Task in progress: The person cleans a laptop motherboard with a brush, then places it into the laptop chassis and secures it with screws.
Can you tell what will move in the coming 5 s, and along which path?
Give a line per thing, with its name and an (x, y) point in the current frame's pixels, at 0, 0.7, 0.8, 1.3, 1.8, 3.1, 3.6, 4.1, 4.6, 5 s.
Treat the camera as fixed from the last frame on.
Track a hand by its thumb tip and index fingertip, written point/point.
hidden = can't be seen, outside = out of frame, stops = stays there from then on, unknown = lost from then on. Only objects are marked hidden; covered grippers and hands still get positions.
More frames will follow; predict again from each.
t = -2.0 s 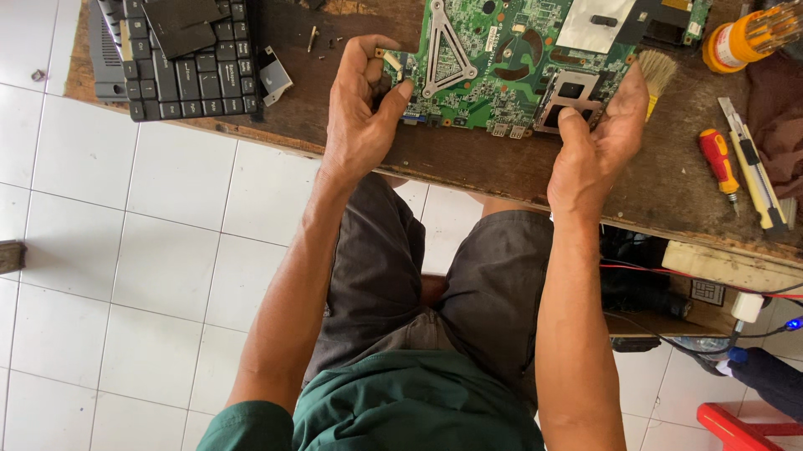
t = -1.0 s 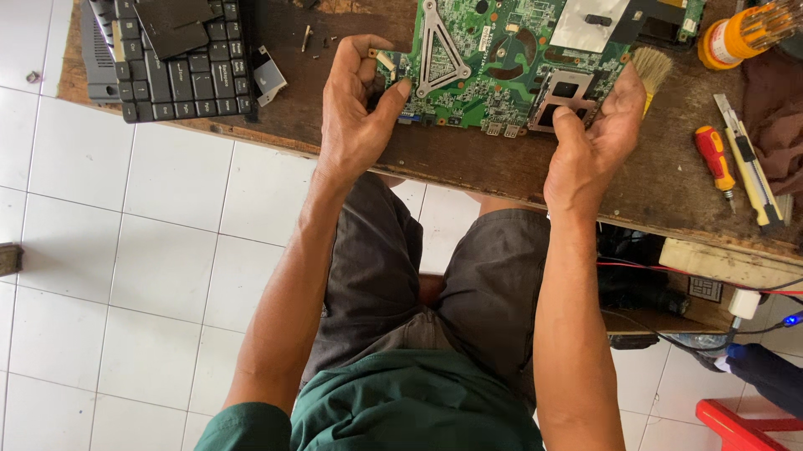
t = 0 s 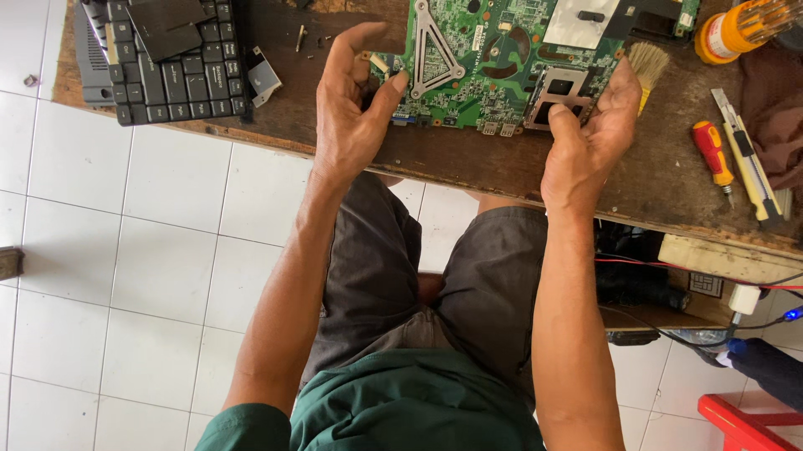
green laptop motherboard: (504, 54) (512, 50) (513, 45) (516, 39) (520, 30) (539, 13) (533, 11) (533, 8) (539, 11) (541, 13)
left hand: (399, 80)/(380, 33) (423, 77)/(400, 46) (423, 73)/(401, 37) (421, 66)/(398, 38) (420, 66)/(396, 51) (403, 58)/(389, 63) (403, 60)/(392, 63) outside outside outside
right hand: (563, 107)/(618, 58) (566, 111)/(625, 53) (566, 103)/(630, 47) (573, 94)/(644, 56) (575, 94)/(634, 61) (571, 90)/(631, 64) (569, 91)/(628, 64) (571, 96)/(627, 66) stops

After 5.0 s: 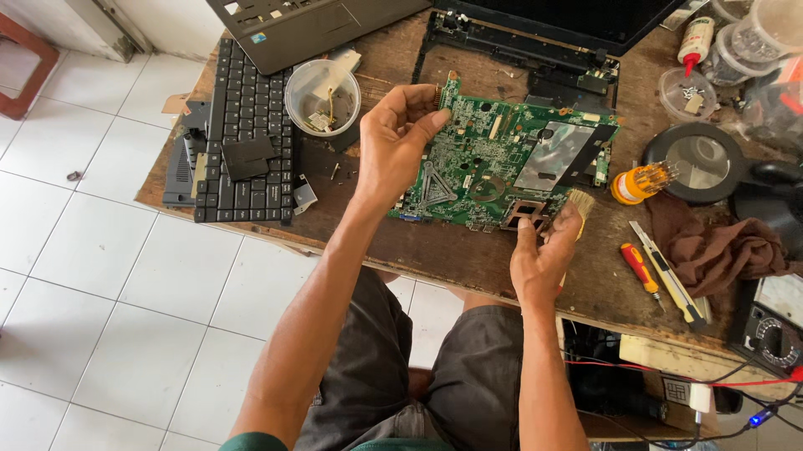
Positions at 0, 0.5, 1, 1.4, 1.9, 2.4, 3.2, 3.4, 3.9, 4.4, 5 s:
green laptop motherboard: (502, 168) (497, 178) (492, 204) (509, 189) (503, 192) (519, 191) (506, 196) (488, 189) (474, 196) stops
left hand: (445, 115)/(435, 91) (430, 129)/(439, 125) (425, 212)/(430, 165) (406, 208)/(407, 184) (423, 223)/(413, 199) (488, 301)/(465, 240) (422, 244)/(424, 210) (389, 216)/(391, 192) (379, 203)/(387, 189) (373, 204)/(377, 210) (400, 218)/(388, 191)
right hand: (528, 221)/(567, 203) (522, 218)/(556, 203) (551, 223)/(558, 235) (616, 230)/(625, 205) (584, 198)/(592, 185) (554, 199)/(575, 182) (522, 213)/(587, 195) (552, 214)/(592, 194) (562, 220)/(582, 194) (540, 219)/(570, 195) (536, 216)/(574, 195)

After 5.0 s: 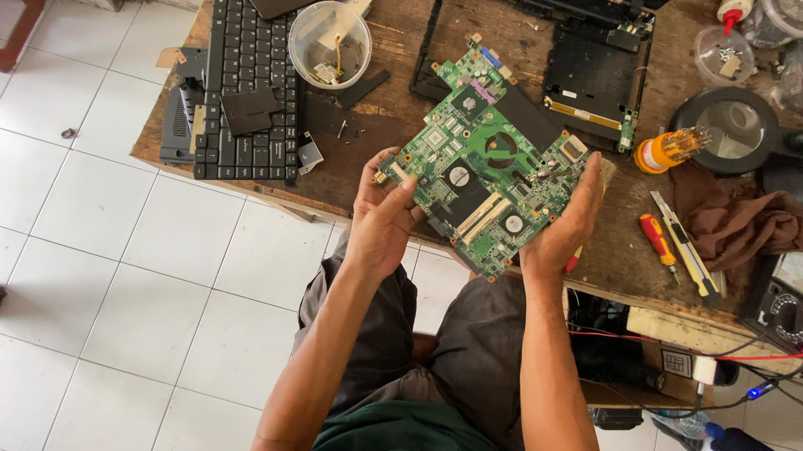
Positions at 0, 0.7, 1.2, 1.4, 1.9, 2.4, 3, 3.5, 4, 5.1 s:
green laptop motherboard: (487, 159) (487, 157) (448, 141) (449, 144) (455, 154) (456, 153) (455, 143) (477, 165) (483, 166) (477, 171)
left hand: (412, 179)/(399, 150) (398, 181)/(386, 148) (354, 175)/(338, 141) (356, 182)/(339, 147) (377, 191)/(354, 155) (384, 199)/(358, 161) (368, 180)/(341, 141) (372, 190)/(356, 149) (380, 192)/(365, 149) (372, 173)/(362, 138)
right hand: (556, 181)/(599, 160) (543, 231)/(551, 214) (534, 236)/(591, 207) (535, 224)/(551, 194) (491, 193)/(495, 166) (495, 211)/(485, 206) (426, 312)/(421, 305) (496, 215)/(490, 199) (489, 207)/(490, 207) (573, 234)/(592, 211)

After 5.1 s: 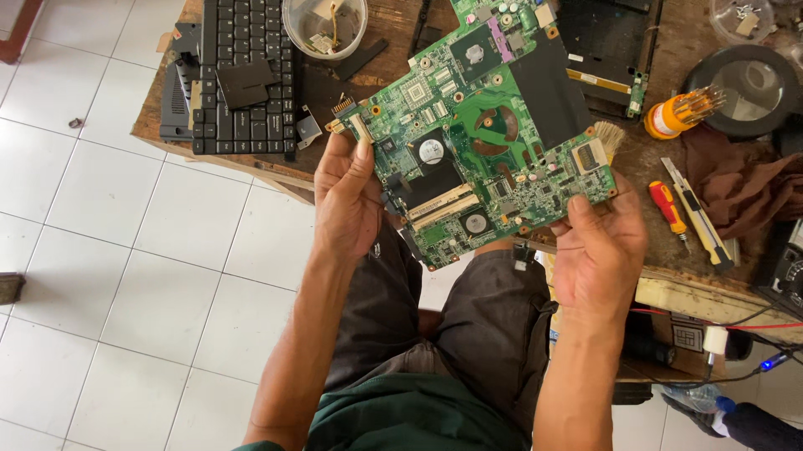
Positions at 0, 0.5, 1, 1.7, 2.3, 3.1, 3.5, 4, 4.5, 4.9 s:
green laptop motherboard: (477, 135) (478, 142) (480, 142) (485, 175) (488, 188) (486, 196) (485, 198) (482, 201) (466, 186) (432, 166)
paintbrush with red-tipped wooden handle: (607, 144) (607, 144) (607, 144) (607, 144) (607, 144) (607, 144) (607, 144) (607, 144) (607, 144) (606, 172)
left hand: (370, 141)/(358, 105) (411, 153)/(367, 121) (416, 197)/(411, 172) (449, 203)/(448, 193) (437, 199)/(450, 207) (448, 190)/(462, 206) (446, 196)/(459, 203) (429, 193)/(434, 205) (419, 172)/(418, 195) (379, 161)/(375, 182)
right hand: (577, 198)/(597, 174) (577, 206)/(607, 179) (570, 214)/(593, 192) (466, 207)/(480, 207) (492, 185)/(492, 183) (491, 172)/(493, 167) (500, 168)/(513, 152) (574, 186)/(600, 173) (558, 200)/(583, 177) (575, 199)/(588, 180)

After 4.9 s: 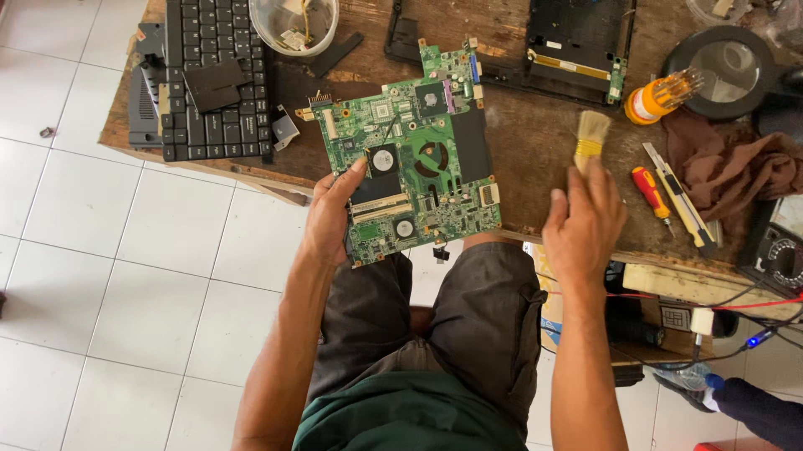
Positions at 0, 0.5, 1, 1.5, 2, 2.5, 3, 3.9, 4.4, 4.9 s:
green laptop motherboard: (413, 163) (411, 163) (410, 165) (393, 179) (397, 181) (400, 172) (401, 169) (408, 187) (406, 230) (309, 217)
paintbrush with red-tipped wooden handle: (587, 160) (622, 151) (635, 148) (635, 161) stops
black laptop chassis with screen: (529, 23) (529, 23) (529, 23) (533, 20) (539, 4) outside outside outside outside outside
left hand: (358, 160)/(355, 181) (368, 159)/(373, 177) (368, 166)/(371, 180) (346, 188)/(343, 202) (352, 188)/(335, 195) (354, 179)/(356, 190) (359, 173)/(362, 184) (362, 192)/(343, 197) (358, 236)/(344, 237) (250, 242)/(267, 225)
right hand: (559, 189)/(571, 168) (584, 174)/(601, 153) (592, 161)/(615, 141) (547, 122)/(558, 108) (534, 101)/(546, 77) (553, 99)/(559, 99) (558, 88)/(562, 91) (435, 20)/(426, 15) unknown

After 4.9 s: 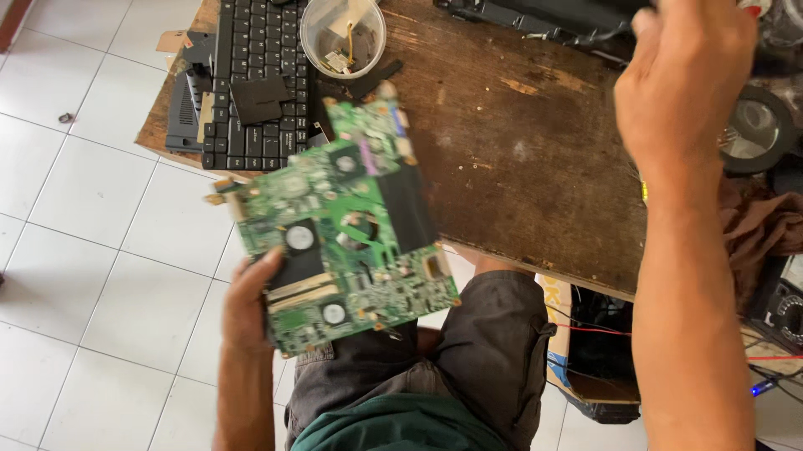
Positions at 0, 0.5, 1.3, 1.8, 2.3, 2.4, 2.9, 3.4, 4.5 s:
green laptop motherboard: (339, 234) (263, 201) (335, 201) (396, 198) stops
black laptop chassis with screen: (558, 19) (545, 94) (539, 134) (540, 126) stops
left hand: (281, 254)/(297, 238) (197, 247)/(223, 221) (280, 229)/(284, 222) (357, 217)/(350, 222) (370, 212)/(361, 216) (370, 213)/(360, 217) (369, 215)/(359, 219) (372, 212)/(363, 215) (368, 219)/(355, 213)
right hand: (639, 33)/(642, 22) (546, 196)/(551, 199) (509, 270)/(514, 265) (564, 242)/(561, 233) (600, 194)/(616, 171) (586, 184)/(594, 163) (518, 167)/(526, 160) (534, 153)/(534, 152) (641, 154)/(635, 142)

